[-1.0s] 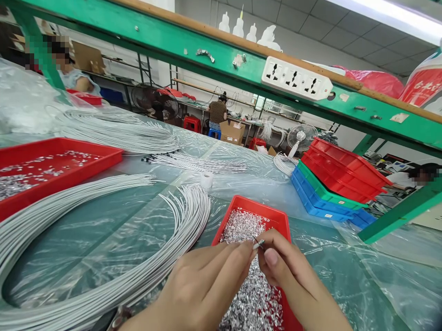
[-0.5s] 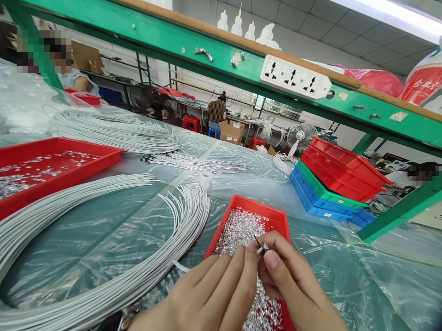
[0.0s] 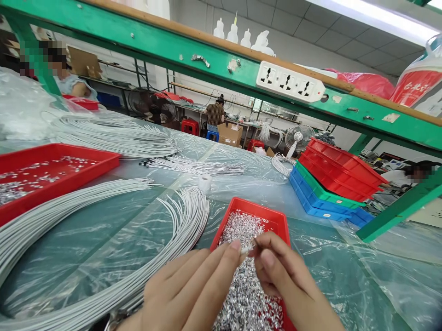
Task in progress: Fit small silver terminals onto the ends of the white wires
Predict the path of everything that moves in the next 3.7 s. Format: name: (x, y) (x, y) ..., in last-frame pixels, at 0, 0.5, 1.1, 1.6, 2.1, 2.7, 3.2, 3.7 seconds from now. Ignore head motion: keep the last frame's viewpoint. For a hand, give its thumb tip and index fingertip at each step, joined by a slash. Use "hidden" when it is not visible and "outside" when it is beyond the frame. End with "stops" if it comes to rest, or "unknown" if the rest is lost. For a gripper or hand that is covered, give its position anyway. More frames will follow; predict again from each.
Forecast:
white wire: (245, 252) (263, 270) (262, 279) (261, 281) (262, 284) (263, 265) (260, 266) (262, 261)
small dark metal snips: (256, 246) (308, 301) (297, 297) (298, 288) (300, 276) (304, 273) (298, 272) (299, 270)
left hand: (221, 269)/(238, 253) (244, 285)/(262, 270) (250, 275)/(256, 288) (244, 274)/(258, 292) (248, 284)/(261, 291) (252, 267)/(265, 262) (240, 284)/(258, 266) (240, 277)/(259, 262)
right hand: (264, 247)/(247, 256) (280, 283)/(269, 279) (277, 284)/(268, 288) (273, 279)/(262, 285) (265, 277)/(267, 289) (268, 265)/(266, 276) (262, 268)/(262, 279) (264, 261)/(264, 275)

